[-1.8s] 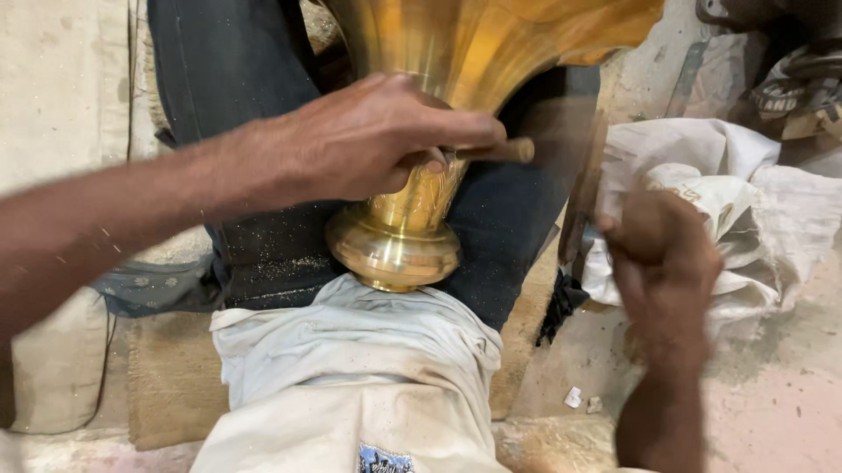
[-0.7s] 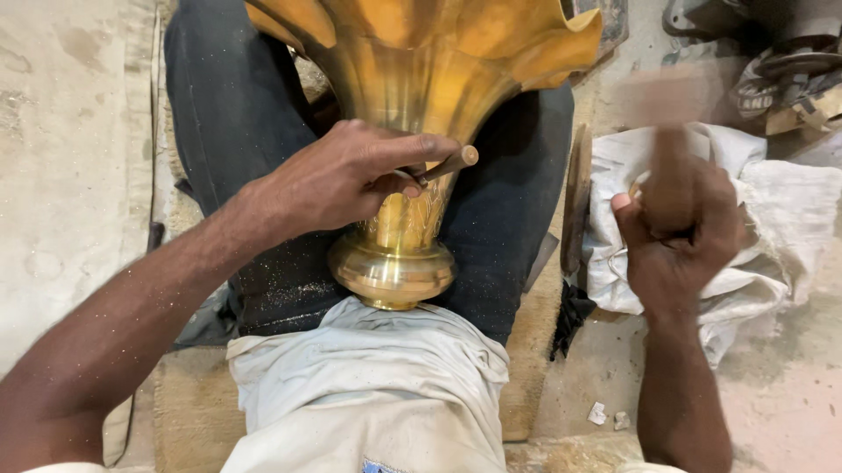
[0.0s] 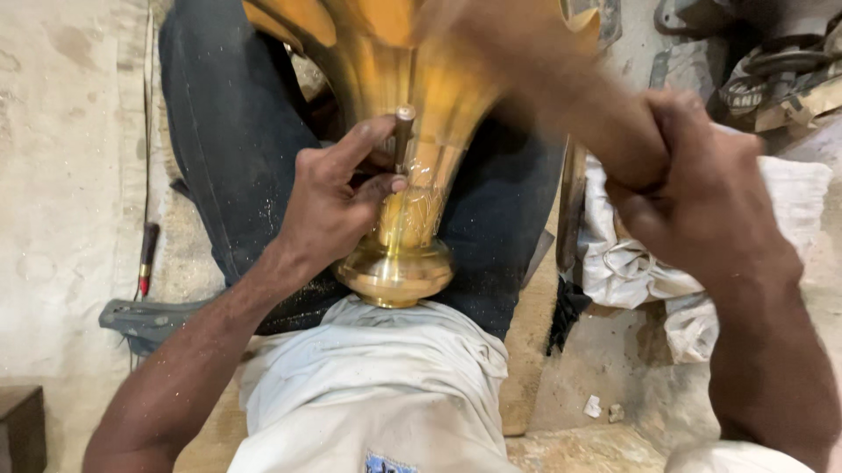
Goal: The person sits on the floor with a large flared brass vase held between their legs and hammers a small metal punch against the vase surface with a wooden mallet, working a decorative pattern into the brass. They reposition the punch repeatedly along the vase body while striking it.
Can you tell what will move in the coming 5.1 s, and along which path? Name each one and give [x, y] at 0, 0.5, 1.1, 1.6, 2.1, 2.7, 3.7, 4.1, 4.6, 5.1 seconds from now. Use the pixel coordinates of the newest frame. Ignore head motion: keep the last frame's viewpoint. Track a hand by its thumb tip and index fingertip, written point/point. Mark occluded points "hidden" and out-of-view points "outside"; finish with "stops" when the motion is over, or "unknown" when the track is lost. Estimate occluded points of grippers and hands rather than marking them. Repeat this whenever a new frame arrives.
small metal punch: [401, 145] [412, 159] [444, 161] [464, 201] [459, 232] [447, 169] [452, 196] [457, 241] [466, 244] [464, 238]
wooden mallet stick: [572, 95] [541, 157] [635, 203] [582, 246] [584, 291] [700, 143] [595, 227] [599, 317] [564, 279] [620, 289]
left hand: [400, 174]/[412, 123] [401, 174]/[427, 131] [425, 171]/[467, 133] [427, 197]/[493, 188] [420, 212]/[481, 227] [433, 180]/[485, 132] [433, 199]/[496, 179] [424, 218]/[471, 237] [432, 227]/[486, 242] [425, 211]/[473, 231]
right hand: [621, 173]/[624, 126] [613, 203]/[619, 162] [591, 222]/[620, 200] [551, 279]/[586, 267] [553, 280]/[570, 283] [593, 218]/[633, 183] [569, 264]/[600, 250] [535, 285]/[568, 277] [537, 281]/[575, 284] [565, 269]/[593, 274]

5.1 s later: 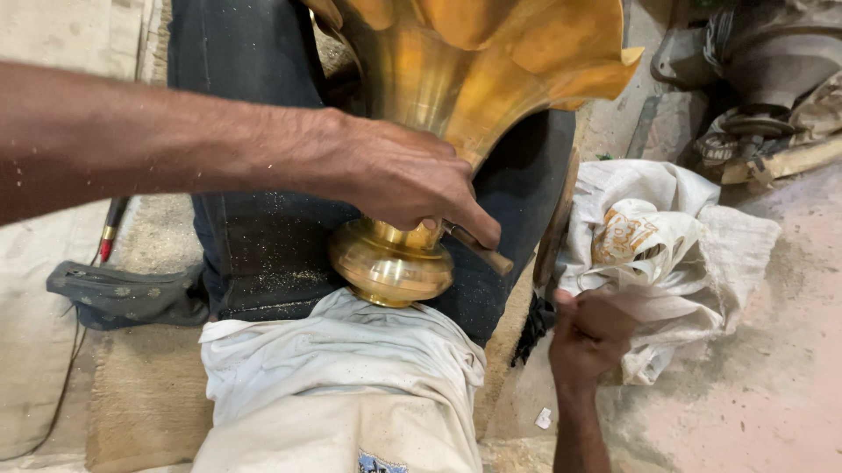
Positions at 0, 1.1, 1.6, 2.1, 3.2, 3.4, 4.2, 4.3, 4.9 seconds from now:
small metal punch: [478, 248] [413, 162] [409, 170] [402, 184] [297, 111] [295, 113] [287, 120] [289, 122] [294, 115]
wooden mallet stick: [605, 315] [564, 125] [551, 110] [579, 174] [546, 241] [539, 254] [519, 292] [515, 294] [519, 277]
left hand: [443, 215]/[486, 243] [416, 191]/[424, 139] [409, 201]/[423, 155] [404, 208]/[420, 170] [332, 146]/[308, 82] [329, 144]/[302, 84] [315, 151]/[296, 99] [317, 155]/[298, 103] [321, 148]/[302, 92]
right hand: [555, 289]/[581, 297] [627, 178]/[632, 122] [605, 188]/[620, 142] [612, 207]/[618, 173] [507, 260]/[518, 254] [483, 300]/[494, 277] [467, 326]/[470, 312] [468, 326]/[476, 314] [476, 328]/[489, 330]

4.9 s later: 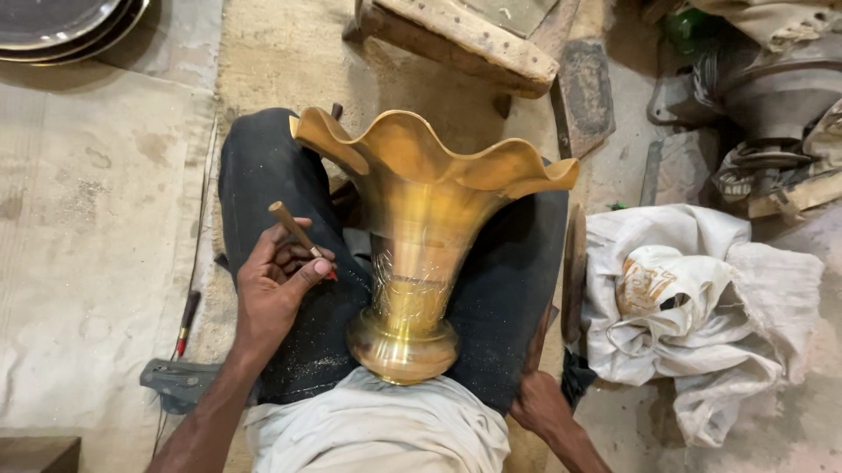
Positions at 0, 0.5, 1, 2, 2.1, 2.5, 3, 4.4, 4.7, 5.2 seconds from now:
large flared brass vase: [421, 233] [421, 233] [421, 233] [421, 233] [424, 230] [429, 248] [421, 243] [431, 236] stops
small metal punch: [303, 239] [325, 227] [360, 235] [300, 219] [272, 155] [340, 112] [410, 120] [480, 208] [475, 214] [474, 231]
wooden mallet stick: [539, 335] [543, 326] [604, 272] [606, 133] [609, 131] [615, 164] [593, 175] [601, 178] [536, 194] [552, 203]
left hand: [324, 261]/[308, 219] [351, 257]/[330, 212] [384, 268]/[361, 215] [341, 228]/[298, 178] [307, 161]/[240, 84] [351, 146]/[364, 103] [405, 153]/[411, 92] [442, 225]/[487, 195] [444, 229]/[485, 199] [432, 245]/[490, 218]
right hand: [502, 390]/[517, 392] [532, 312]/[563, 295] [565, 292]/[572, 284] [534, 212]/[582, 182] [533, 214]/[580, 186] [536, 231]/[575, 186] [532, 219]/[557, 168] [572, 236]/[583, 213] [574, 241]/[587, 212] [569, 257]/[598, 248]

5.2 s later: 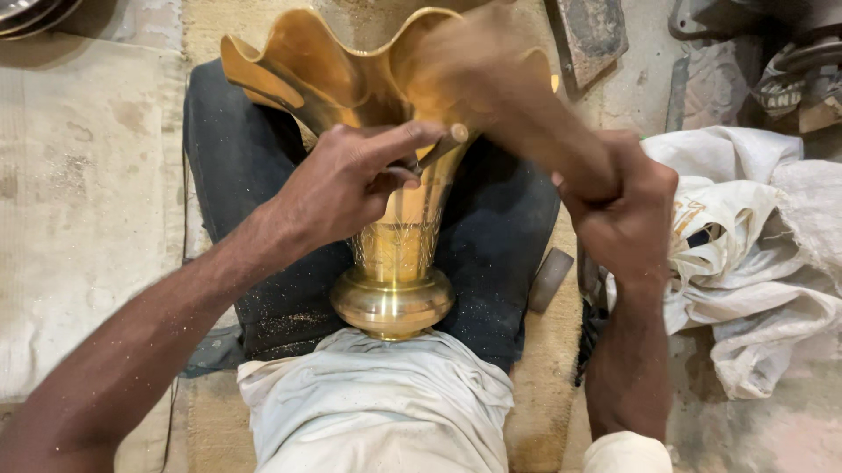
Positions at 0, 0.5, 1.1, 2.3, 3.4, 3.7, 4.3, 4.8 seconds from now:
small metal punch: [435, 152] [441, 139] [449, 163] [443, 188] [453, 119] [449, 131] [468, 151] [469, 210]
wooden mallet stick: [533, 116] [615, 97] [548, 153] [632, 259] [715, 123] [548, 133] [669, 161] [550, 242]
left hand: [393, 176]/[448, 132] [400, 170]/[443, 115] [412, 183]/[457, 140] [399, 191]/[467, 170] [405, 145]/[460, 90] [410, 144]/[464, 92] [428, 160]/[481, 134] [436, 184]/[476, 200]
right hand: [559, 180]/[591, 163] [554, 169]/[580, 156] [556, 209]/[588, 204] [549, 250]/[580, 241] [578, 197]/[601, 188] [600, 203]/[598, 176] [578, 211]/[586, 219] [551, 222]/[571, 223]

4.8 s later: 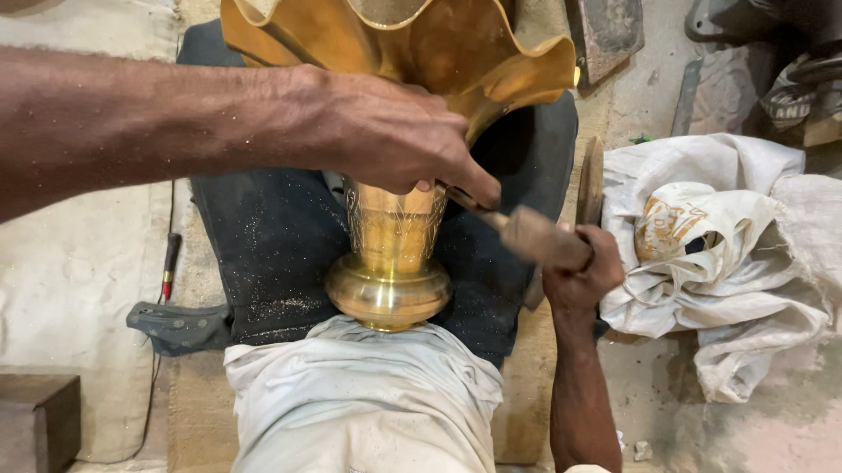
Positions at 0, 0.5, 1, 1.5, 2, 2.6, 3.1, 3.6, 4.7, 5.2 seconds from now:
small metal punch: [474, 206] [484, 200] [482, 187] [445, 118] [407, 110] [424, 118] [409, 110] [404, 115] [427, 141] [434, 158]
wooden mallet stick: [550, 243] [582, 252] [608, 225] [646, 95] [580, 118] [551, 126] [532, 99] [537, 84] [522, 141] [535, 162]
left hand: [442, 178]/[481, 197] [445, 185]/[502, 196] [444, 165]/[488, 178] [403, 142]/[451, 105] [412, 135]/[415, 82] [400, 142]/[430, 98] [406, 144]/[413, 91] [398, 148]/[405, 100] [385, 161]/[428, 123] [401, 163]/[443, 139]
right hand: [552, 223]/[573, 225] [571, 232]/[596, 231] [573, 205]/[586, 231] [610, 161]/[635, 152] [676, 179]/[685, 161] [603, 186]/[624, 152] [590, 169]/[606, 97] [564, 157]/[576, 112] [576, 203]/[580, 168] [568, 213]/[584, 181]

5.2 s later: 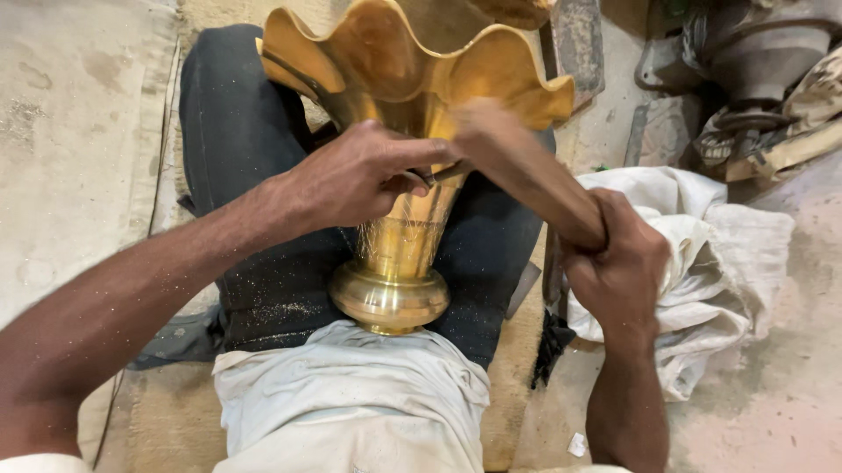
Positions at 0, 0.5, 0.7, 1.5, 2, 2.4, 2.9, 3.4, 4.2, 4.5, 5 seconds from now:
small metal punch: [449, 172] [407, 102] [288, 93] [419, 110] [425, 102] [414, 109] [398, 117] [398, 132] [397, 165] [390, 164] [402, 192]
wooden mallet stick: [537, 181] [628, 137] [671, 72] [580, 56] [548, 34] [522, 61] [553, 55] [516, 67] [482, 110] [435, 109] [397, 126]
left hand: [416, 174]/[460, 155] [393, 139]/[417, 119] [328, 129]/[285, 63] [423, 143]/[416, 77] [421, 133]/[423, 72] [423, 132]/[413, 89] [415, 144]/[391, 95] [412, 150]/[396, 114] [419, 171]/[389, 134] [418, 181]/[388, 154] [421, 198]/[403, 194]
right hand: [564, 227]/[580, 200] [551, 199]/[584, 177] [539, 154]/[588, 92] [539, 148]/[583, 101] [573, 90]/[578, 24] [599, 81]/[579, 26] [584, 100]/[565, 15] [621, 112]/[587, 44] [578, 117]/[547, 62] [578, 143]/[563, 76] [561, 152]/[531, 97]

